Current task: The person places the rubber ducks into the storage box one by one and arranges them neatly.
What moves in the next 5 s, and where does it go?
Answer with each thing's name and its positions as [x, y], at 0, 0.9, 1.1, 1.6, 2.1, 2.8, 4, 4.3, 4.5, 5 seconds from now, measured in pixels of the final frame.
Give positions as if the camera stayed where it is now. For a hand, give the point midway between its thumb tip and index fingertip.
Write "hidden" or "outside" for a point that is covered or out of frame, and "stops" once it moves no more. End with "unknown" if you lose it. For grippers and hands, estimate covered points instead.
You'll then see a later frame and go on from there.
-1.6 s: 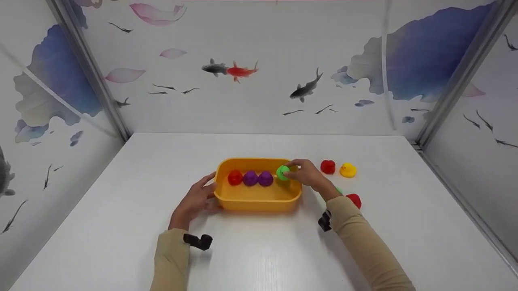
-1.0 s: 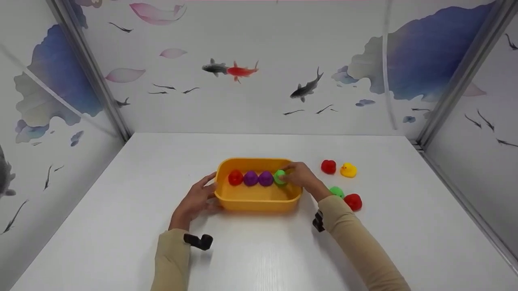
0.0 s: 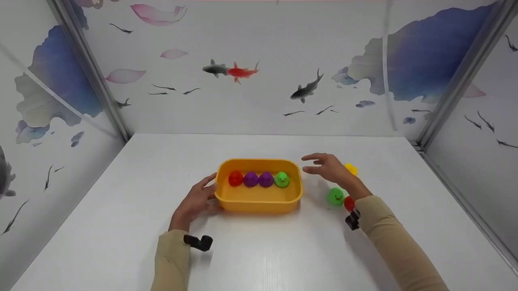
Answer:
red rubber duck: [328, 168] [328, 168] [328, 168] [328, 168] [329, 164] [320, 151] [264, 168] [253, 175] [248, 178] [239, 186]
right hand: [305, 164] [336, 159] [337, 161] [333, 167] [334, 163] [324, 151] [268, 169] [257, 174] [251, 178] [243, 185]

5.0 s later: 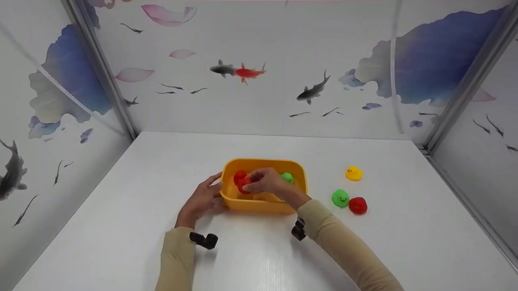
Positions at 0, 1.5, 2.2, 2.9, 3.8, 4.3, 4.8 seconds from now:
red rubber duck: [244, 185] [236, 192] stops
right hand: [248, 185] [255, 184] [311, 156] [357, 157] [356, 166] stops

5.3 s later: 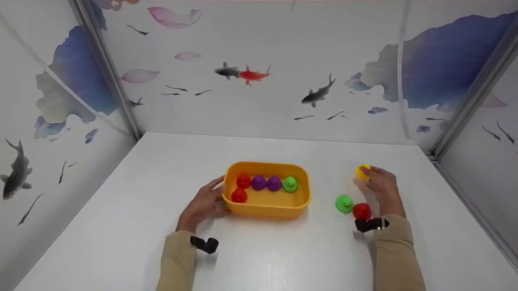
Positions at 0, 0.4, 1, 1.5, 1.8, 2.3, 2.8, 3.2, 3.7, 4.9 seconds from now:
yellow rubber duck: [363, 171] [363, 162] [350, 156] [337, 155] [331, 155] [309, 160] [290, 168] [284, 174] [273, 180] [255, 196]
right hand: [368, 168] [366, 157] [356, 154] [343, 154] [336, 154] [316, 157] [296, 166] [289, 172] [278, 179] [260, 193]

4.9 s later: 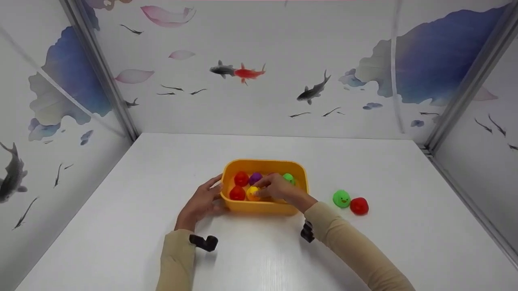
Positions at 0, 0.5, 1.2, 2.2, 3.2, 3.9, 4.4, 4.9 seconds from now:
green rubber duck: [342, 199] [342, 199] [342, 199] [342, 199] [341, 199] [341, 199] [340, 197] [338, 187]
right hand: [258, 191] [259, 190] [300, 176] [349, 177] [345, 195] [344, 197] [343, 195] [340, 186]

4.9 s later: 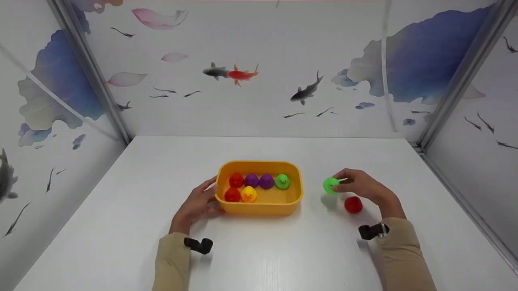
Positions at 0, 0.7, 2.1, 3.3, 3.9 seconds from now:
green rubber duck: [331, 186] [317, 179] [277, 182] [265, 195] [265, 194]
right hand: [335, 185] [319, 178] [281, 181] [268, 194] [290, 180]

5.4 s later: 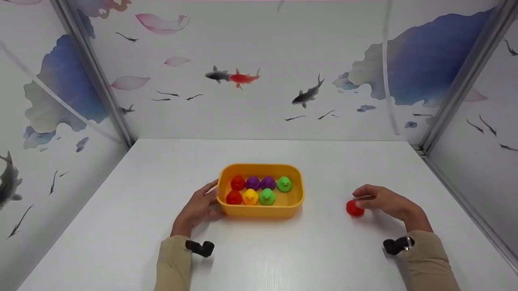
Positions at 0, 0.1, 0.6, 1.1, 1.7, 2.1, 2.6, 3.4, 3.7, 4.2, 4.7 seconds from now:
red rubber duck: [355, 208] [355, 208] [355, 208] [354, 208] [347, 197] [333, 188] [308, 178] [290, 184] [285, 192] [283, 198] [285, 198]
right hand: [357, 200] [357, 201] [356, 204] [355, 206] [349, 195] [336, 187] [310, 177] [293, 183] [287, 190] [286, 195] [287, 197]

